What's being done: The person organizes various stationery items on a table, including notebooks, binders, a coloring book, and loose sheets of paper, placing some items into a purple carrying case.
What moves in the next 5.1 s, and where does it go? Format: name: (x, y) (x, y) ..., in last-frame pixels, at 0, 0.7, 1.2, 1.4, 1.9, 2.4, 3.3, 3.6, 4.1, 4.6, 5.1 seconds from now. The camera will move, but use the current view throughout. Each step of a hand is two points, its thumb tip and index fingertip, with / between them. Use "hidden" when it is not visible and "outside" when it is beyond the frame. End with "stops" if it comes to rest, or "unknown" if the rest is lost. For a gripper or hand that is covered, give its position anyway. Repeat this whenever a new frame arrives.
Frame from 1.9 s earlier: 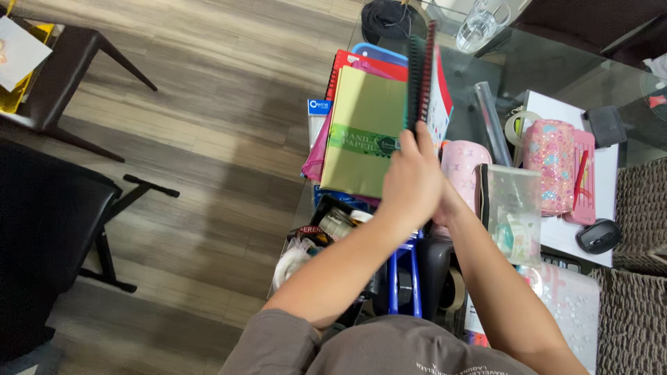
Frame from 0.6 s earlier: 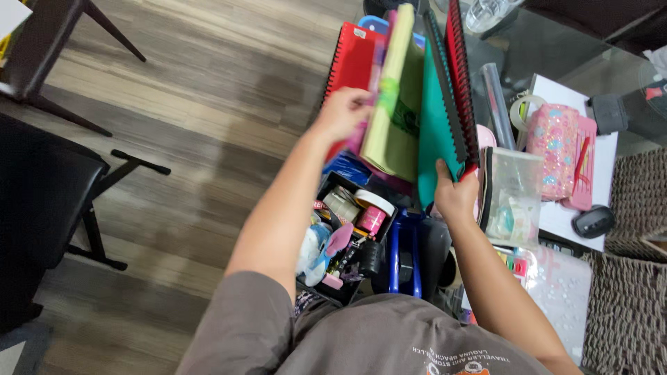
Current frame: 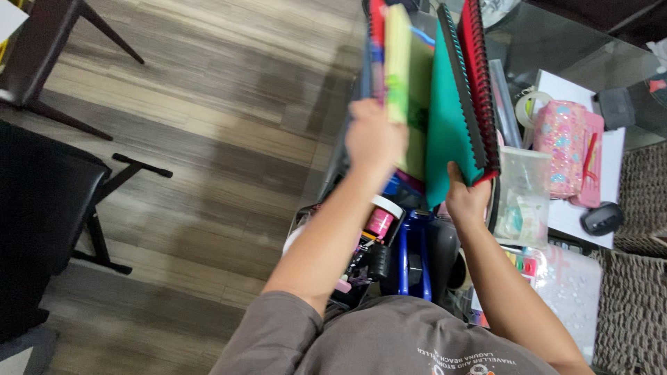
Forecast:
red and teal spiral binders: (461, 104) (443, 98) (512, 174) stops
color wheel chart: hidden (427, 137) (456, 161) (552, 188) outside outside outside outside outside outside outside
manila paper and notebook stack: (396, 89) (357, 98) (468, 84) (519, 77) stops
wicker file holder with books: (633, 307) (633, 307) (633, 307) (633, 307) (633, 307) (633, 307) (633, 307) (633, 307) (633, 307) (633, 307) outside
left hand: (400, 125)/(373, 109) (344, 150)/(340, 147) (413, 177)/(423, 137) (506, 247)/(522, 208) outside outside outside outside outside outside outside
right hand: (451, 162)/(461, 148) (421, 206)/(418, 186) (487, 289)/(483, 288) (574, 353)/(625, 350) outside outside outside outside outside outside outside

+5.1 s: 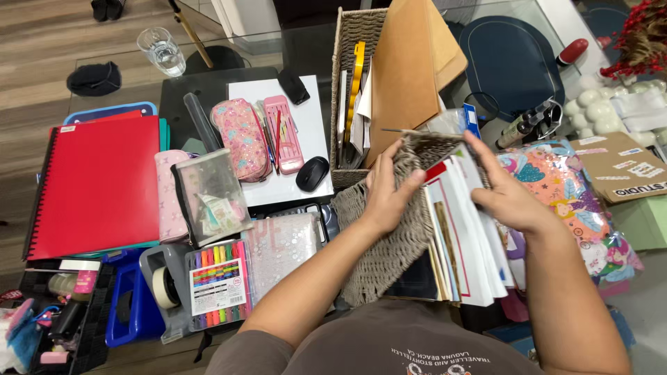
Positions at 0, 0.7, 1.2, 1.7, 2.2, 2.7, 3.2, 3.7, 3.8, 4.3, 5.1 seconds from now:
wicker file holder with books: (417, 219) (403, 202) (380, 221) stops
Jurassic World guidebook: hidden hidden hidden (262, 199) (262, 199) (262, 199) (262, 199) (262, 199) (262, 199) (265, 166) (278, 165)
pack of white paper: (281, 141) (281, 141) (281, 141) (258, 136) (263, 142) (260, 135) (256, 130) (254, 123) (256, 117) (245, 113) (244, 108)
left hand: (422, 177)/(391, 136) (387, 143)/(381, 92) (274, 193)/(285, 163) (260, 186)/(276, 167) (266, 196)/(279, 170) (269, 185)/(275, 165) (256, 190)/(263, 167) (249, 200)/(249, 156) (245, 183)/(246, 154) (234, 181)/(237, 156) (233, 178)/(235, 151)
right hand: (472, 196)/(462, 134) (478, 190)/(467, 147) (459, 190)/(450, 153) (329, 279)/(317, 268) (298, 271)/(297, 262) (315, 200)/(320, 190) (277, 181)/(300, 174) (244, 196)/(286, 163) (247, 197)/(282, 161) (288, 173)/(318, 160) (345, 190)/(353, 163)

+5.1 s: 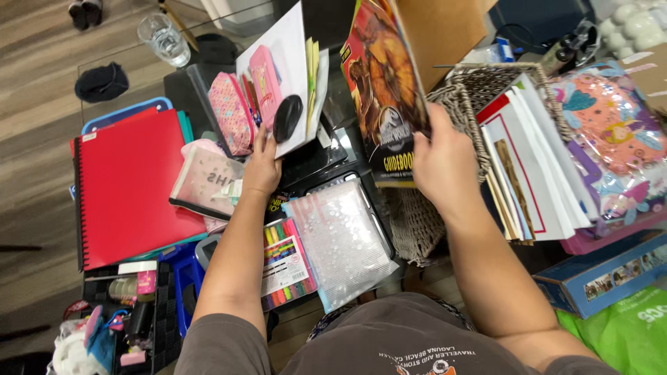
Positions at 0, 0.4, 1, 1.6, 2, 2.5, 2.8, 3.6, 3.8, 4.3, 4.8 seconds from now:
Jurassic World guidebook: (388, 94) (481, 90) outside outside outside (465, 133) (462, 191) (461, 180) stops
pack of white paper: (276, 83) (274, 108) (269, 123) stops
left hand: (277, 159)/(275, 131) (287, 184)/(283, 155) (574, 73)/(589, 27) (479, 265)/(469, 220) (446, 271)/(460, 228) (429, 258)/(425, 217) (444, 255)/(437, 214) (377, 227)/(375, 210) (355, 244)/(347, 229) (286, 245)/(283, 237) (209, 237)/(211, 228)
right hand: (417, 132)/(423, 101) (507, 155)/(530, 115) (660, 231)/outside outside (645, 289)/outside (444, 199)/(446, 189) (456, 251)/(470, 222) (399, 253)/(389, 243) (359, 243)/(346, 233) (339, 196)/(330, 184) (329, 138)/(335, 137)

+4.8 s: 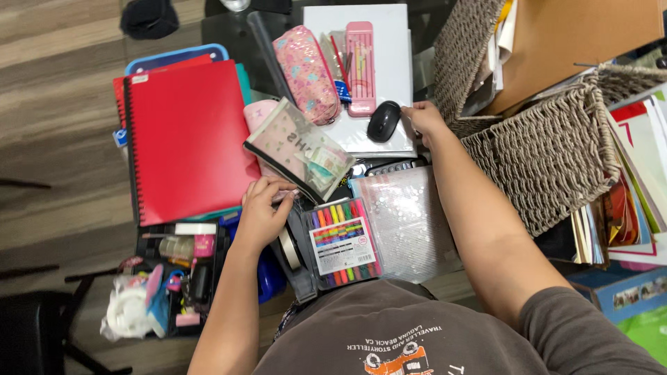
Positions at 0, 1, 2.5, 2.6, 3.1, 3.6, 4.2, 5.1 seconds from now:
pack of white paper: (365, 78) (374, 27) (409, 73) (404, 71) stops
manila paper pack: hidden (388, 76) (602, 115) (571, 114) (361, 151) (156, 108) (187, 117) (163, 122)
clear zip envelope with documents: hidden (414, 41) outside outside (251, 245) (78, 39) (181, 207) hidden
translucent zipper pouch: (299, 151) (299, 151) (299, 151) (299, 151) (299, 151) (299, 151) (342, 141) (339, 140)
black computer mouse: (384, 122) (347, 106) (368, 140) (382, 140) (378, 137) (374, 134) stops
left hand: (292, 197)/(293, 187) (364, 132)/(352, 86) (394, 171)/(389, 129) (387, 146)/(386, 124) (306, 160)/(293, 126) (97, 146)/(103, 118) (111, 129)/(124, 126) (104, 133)/(111, 124)
right hand: (405, 107)/(410, 108) (383, 87)/(384, 68) (618, 182)/(637, 160) (594, 186)/(611, 159) (407, 179)/(402, 155) (353, 169)/(342, 147) (383, 143)/(376, 128) (406, 133)/(403, 126)

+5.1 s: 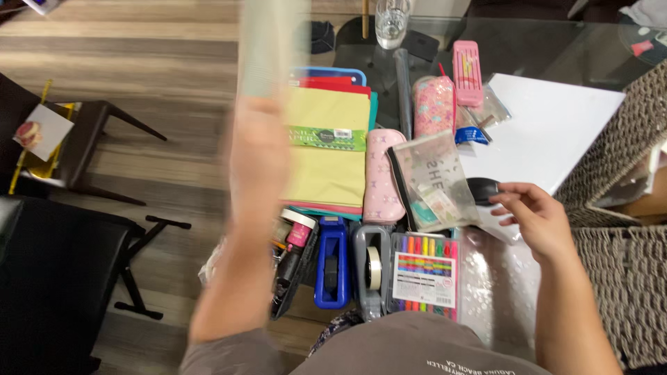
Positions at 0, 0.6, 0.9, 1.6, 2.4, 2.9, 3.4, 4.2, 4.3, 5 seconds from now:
pack of white paper: (537, 141) (537, 141) (537, 141) (532, 155) (562, 128) (358, 155) (311, 129) stops
clear zip envelope with documents: (273, 63) (329, 144) (334, 143) (429, 166) (429, 166) (429, 166) (429, 166) hidden hidden hidden
translucent zipper pouch: (434, 182) (434, 182) (434, 182) (423, 187) (414, 192) hidden hidden hidden hidden hidden
left hand: (273, 120)/(275, 114) (365, 180)/(354, 156) (359, 176)/(357, 152) (399, 174)/(377, 147) (408, 207)/(401, 184) (349, 155)/(340, 143) (444, 193)/(452, 184) outside outside outside
right hand: (505, 197)/(501, 189) (520, 215)/(515, 205) (544, 215)/(557, 203) (540, 189)/(549, 172) outside (439, 195)/(448, 180) (648, 270)/(649, 253) outside outside outside

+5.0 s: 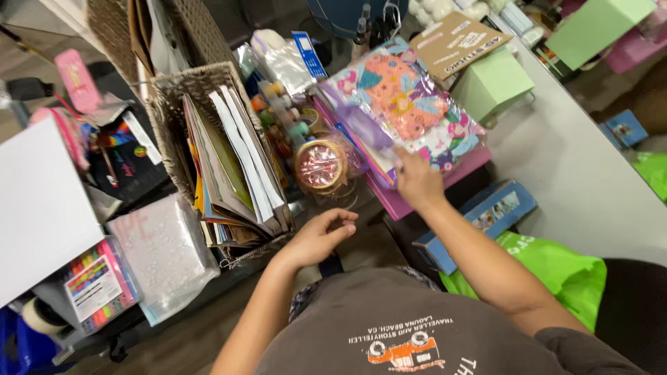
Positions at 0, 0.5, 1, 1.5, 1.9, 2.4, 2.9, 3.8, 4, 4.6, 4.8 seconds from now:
purple patterned carrying case: (398, 112) (399, 67) (472, 30) (467, 64) (447, 83) (462, 68) (449, 82) (462, 72) (470, 71) (475, 69) (470, 73)
left hand: (352, 229)/(353, 219) (375, 208)/(366, 196) (431, 160)/(393, 124) (412, 116)/(399, 94) (408, 116)/(405, 87) (409, 129)/(394, 87) (385, 151)/(369, 118) (396, 134)/(382, 93) (404, 134)/(394, 95) (410, 130)/(399, 92) (404, 134)/(394, 97)
right hand: (395, 172)/(394, 146) (453, 116)/(457, 105) (491, 128)/(494, 119) (475, 154)/(503, 125) (497, 130)/(542, 84) (439, 140)/(475, 89) (444, 142)/(469, 95) (472, 127)/(488, 89) (476, 128)/(491, 96) (508, 112)/(504, 103) (510, 85)/(507, 78)

